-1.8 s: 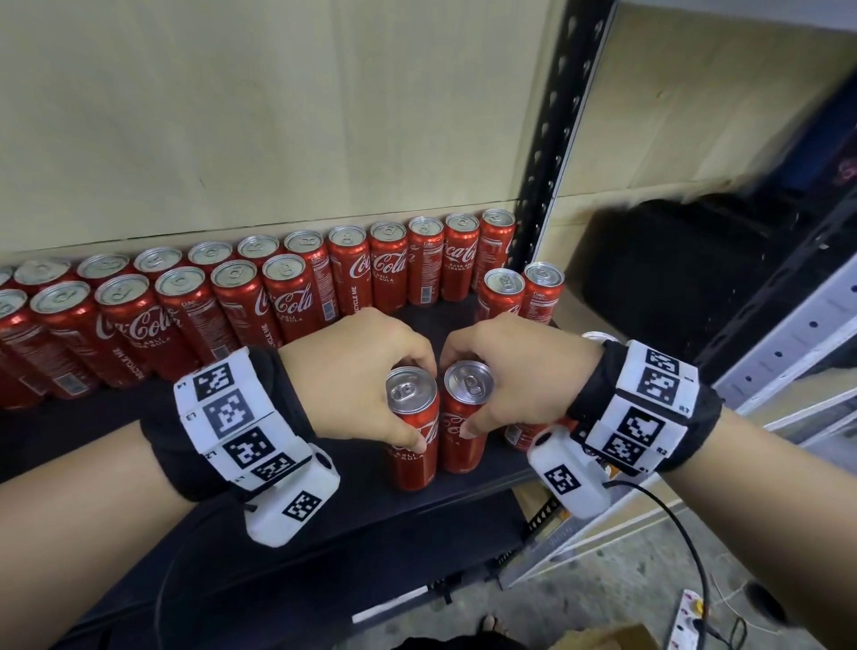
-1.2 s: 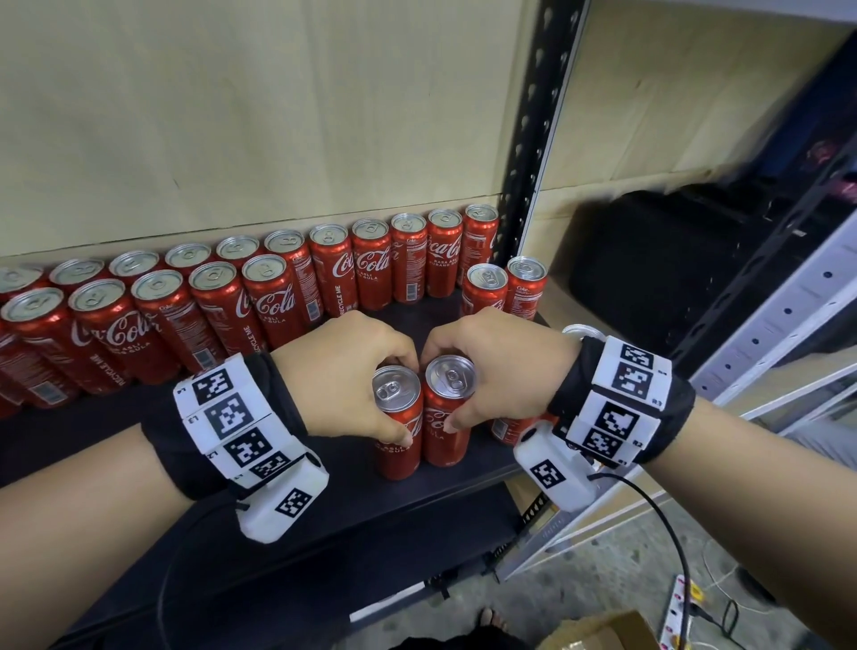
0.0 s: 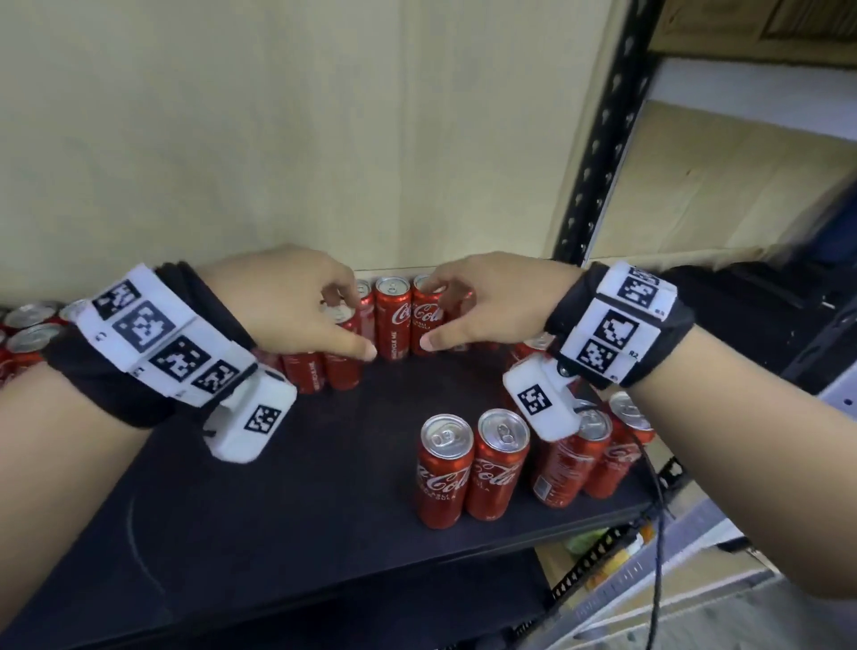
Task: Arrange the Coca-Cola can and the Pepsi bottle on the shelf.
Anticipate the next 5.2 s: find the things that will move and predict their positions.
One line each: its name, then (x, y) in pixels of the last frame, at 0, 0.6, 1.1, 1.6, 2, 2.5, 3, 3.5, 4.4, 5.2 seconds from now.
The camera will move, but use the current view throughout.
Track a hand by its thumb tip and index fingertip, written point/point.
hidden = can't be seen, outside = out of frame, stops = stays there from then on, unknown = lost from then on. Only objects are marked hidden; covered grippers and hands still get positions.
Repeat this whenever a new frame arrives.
red Coca-Cola can: (305, 370) (305, 370) (288, 357) (287, 357) (291, 363) (294, 360) (367, 339) (435, 368) (447, 383) (447, 383)
red Coca-Cola can: (341, 354) (341, 354) (334, 349) (337, 353) (343, 356) (362, 356) (434, 329) (473, 361) (475, 381) (480, 380)
left hand: (378, 350)/(362, 312) (292, 318)/(280, 288) (298, 339)/(288, 304) (304, 360)/(296, 319) (304, 373)/(297, 330) (296, 360)/(301, 326) (361, 328)/(370, 296) (431, 356)/(428, 320) (447, 379)/(439, 346) (457, 384)/(440, 336)
right hand: (420, 341)/(418, 291) (321, 313)/(324, 275) (325, 341)/(333, 305) (331, 341)/(329, 312) (337, 351)/(334, 323) (363, 351)/(350, 325) (436, 312)/(417, 284) (473, 350)/(451, 318) (467, 376)/(460, 349) (460, 377)/(476, 348)

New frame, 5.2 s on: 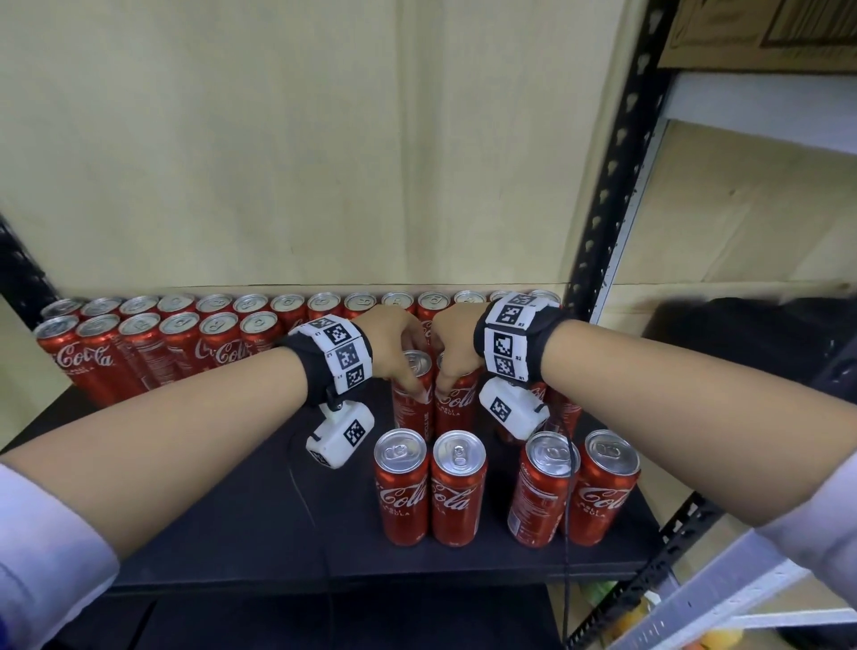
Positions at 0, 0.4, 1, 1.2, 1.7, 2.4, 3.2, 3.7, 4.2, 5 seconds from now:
red Coca-Cola can: (412, 398) (351, 370) stops
red Coca-Cola can: (457, 399) (432, 393) stops
red Coca-Cola can: (224, 340) (224, 340) (224, 340) (224, 340) (214, 362) (214, 371) (188, 395) (197, 450) (240, 488) (248, 491)
red Coca-Cola can: (262, 332) (262, 332) (262, 332) (262, 332) (244, 359) (246, 367) (253, 394) (264, 445) (296, 478) (296, 485)
left hand: (430, 401)/(427, 352) (328, 332)/(331, 302) (193, 326)/(168, 312) (205, 330)/(190, 316) (219, 341)/(212, 319) (197, 361)/(214, 344) (169, 392)/(204, 347) (167, 459)/(218, 392) (222, 501)/(250, 444) (237, 509)/(259, 448)
right hand: (435, 394)/(453, 367) (389, 327)/(411, 287) (230, 323)/(260, 293) (219, 343)/(241, 311) (219, 358)/(244, 315) (231, 372)/(243, 331) (231, 396)/(244, 350) (242, 451)/(243, 399) (270, 493)/(276, 434) (262, 504)/(283, 446)

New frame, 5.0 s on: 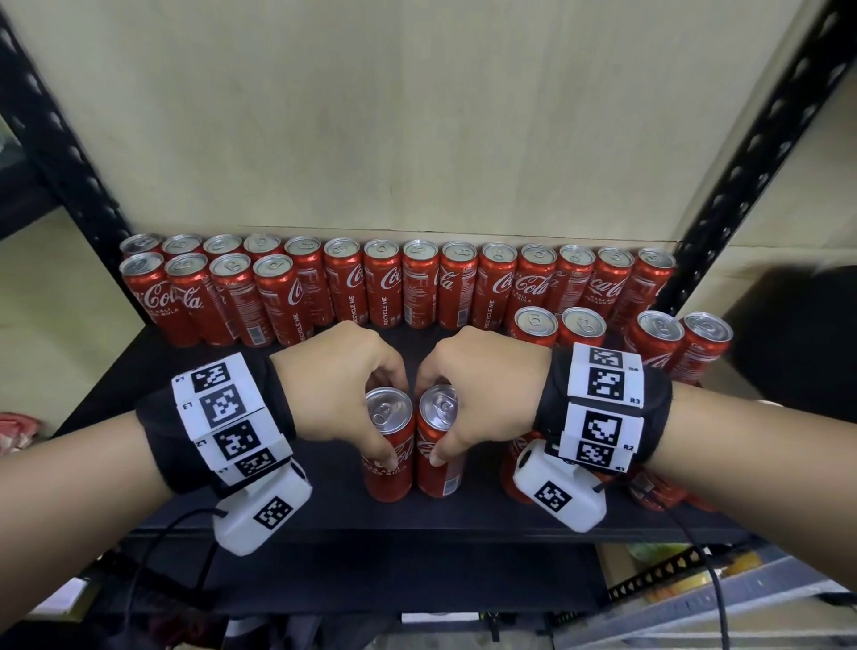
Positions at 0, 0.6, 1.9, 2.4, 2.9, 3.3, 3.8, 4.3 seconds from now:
red Coca-Cola can: (241, 300) (241, 300) (241, 300) (241, 300) (223, 299) (223, 304) (227, 309) (218, 310)
left hand: (405, 467)/(405, 404) (402, 467)/(407, 402) (319, 389)/(324, 340) (217, 274)/(218, 240) (235, 289)/(225, 261) (235, 304)/(228, 261) (233, 326)/(238, 289) (233, 313)/(236, 287)
right hand: (425, 462)/(424, 403) (424, 465)/(429, 409) (355, 306)/(370, 272) (233, 272)/(244, 230) (254, 294)/(264, 269) (256, 302)/(263, 264) (263, 306)/(261, 275) (283, 302)/(284, 278)

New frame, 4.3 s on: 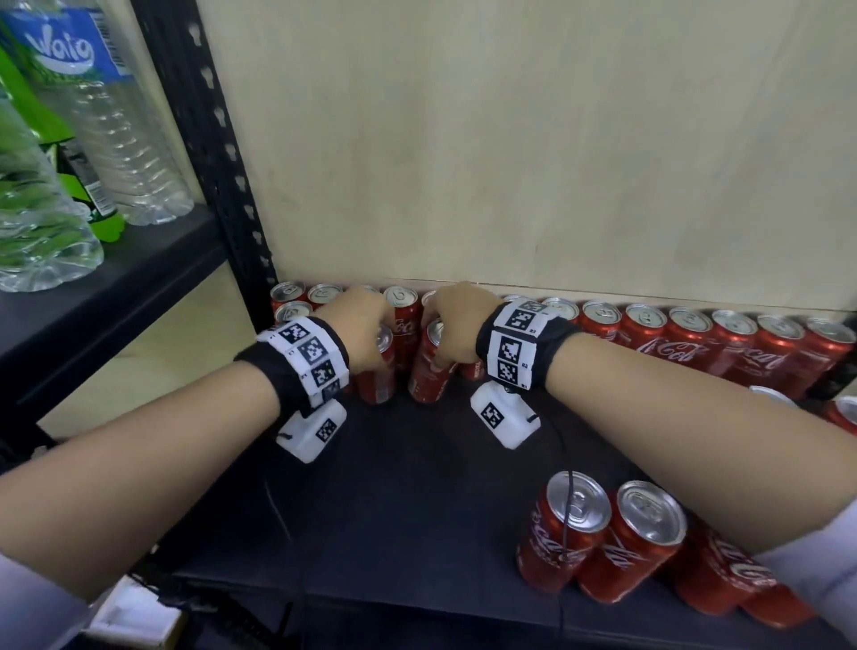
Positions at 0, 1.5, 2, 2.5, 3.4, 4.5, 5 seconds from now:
red Coca-Cola can: (376, 369) (548, 418) (544, 423) (541, 424) (534, 419) (535, 440) (535, 440)
red Coca-Cola can: (431, 365) (634, 432) (633, 432) (631, 432) (630, 435) (564, 424) (564, 424)
red Coca-Cola can: (293, 314) (293, 314) (293, 314) (293, 314) (293, 314) (293, 314) (300, 348)
red Coca-Cola can: (342, 336) (342, 336) (342, 336) (342, 336) (342, 336) (342, 336) (327, 350)
left hand: (387, 371)/(388, 344) (581, 419)/(571, 372) (588, 425)/(570, 381) (574, 429)/(573, 384) (578, 424)/(567, 377) (312, 296)/(281, 274) (299, 325)/(289, 306)
right hand: (436, 362)/(433, 336) (608, 427)/(586, 385) (600, 430)/(582, 391) (598, 430)/(585, 386) (610, 432)/(578, 380) (391, 315)/(399, 258) (311, 329)/(312, 304)

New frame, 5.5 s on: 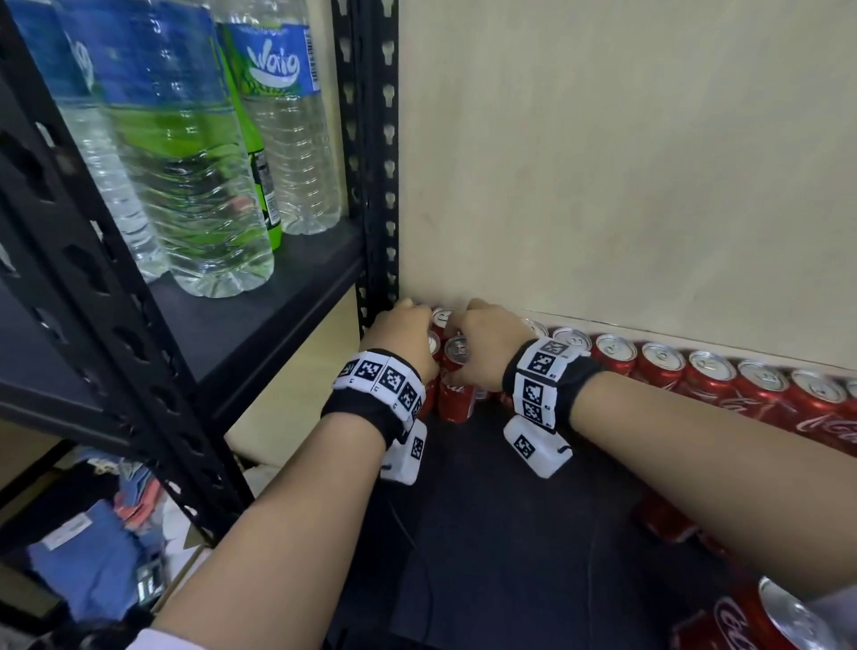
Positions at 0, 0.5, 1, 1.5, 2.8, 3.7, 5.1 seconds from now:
red Coca-Cola can: (428, 378) (435, 363) (459, 402) (502, 442) (574, 588) (569, 599) (567, 587)
red Coca-Cola can: (457, 382) (461, 389) (509, 408) (568, 467) (638, 610) (637, 617) (643, 608)
left hand: (430, 366)/(425, 331) (429, 375)/(435, 357) (470, 409)/(479, 361) (517, 472)/(537, 404) (605, 644)/(618, 548) outside/(605, 557) (427, 341)/(415, 320)
right hand: (448, 381)/(452, 339) (467, 395)/(460, 350) (510, 410)/(510, 359) (566, 479)/(566, 412) outside/(630, 549) outside/(627, 543) (450, 333)/(455, 307)

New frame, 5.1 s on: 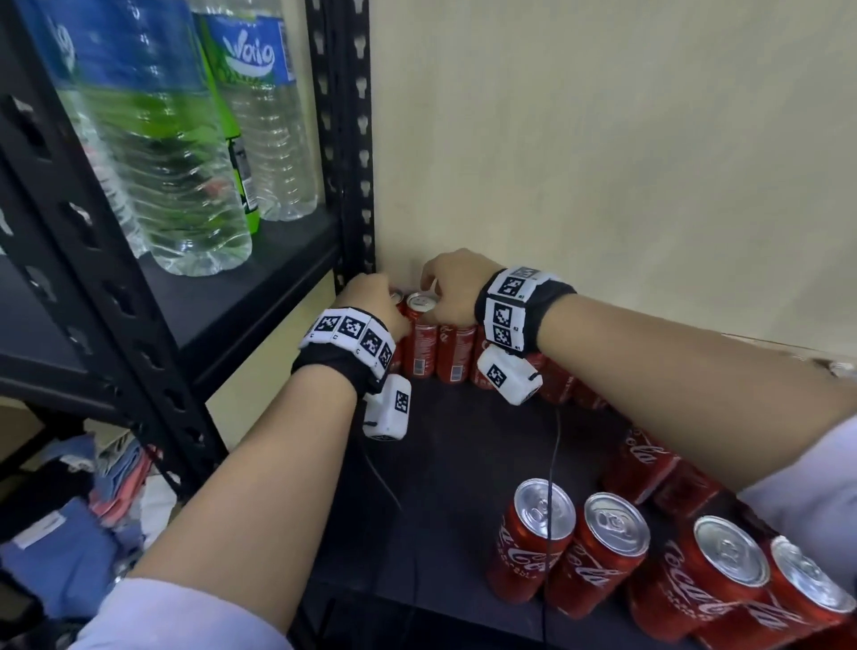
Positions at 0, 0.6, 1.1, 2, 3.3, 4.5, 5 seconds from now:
red Coca-Cola can: (396, 328) (396, 324) (387, 325) (398, 342) (531, 418) (545, 422) (542, 420)
red Coca-Cola can: (420, 336) (418, 335) (415, 339) (442, 339) (577, 426) (587, 431) (590, 432)
left hand: (402, 323)/(391, 304) (402, 316)/(401, 307) (384, 328)/(380, 314) (399, 325)/(396, 305) (547, 419)/(545, 375) (555, 435)/(557, 390) (512, 389)/(508, 347)
right hand: (423, 314)/(429, 291) (418, 329)/(414, 290) (421, 333)/(414, 307) (452, 341)/(437, 299) (576, 423)/(556, 376) (579, 440)/(574, 398) (564, 402)/(553, 359)

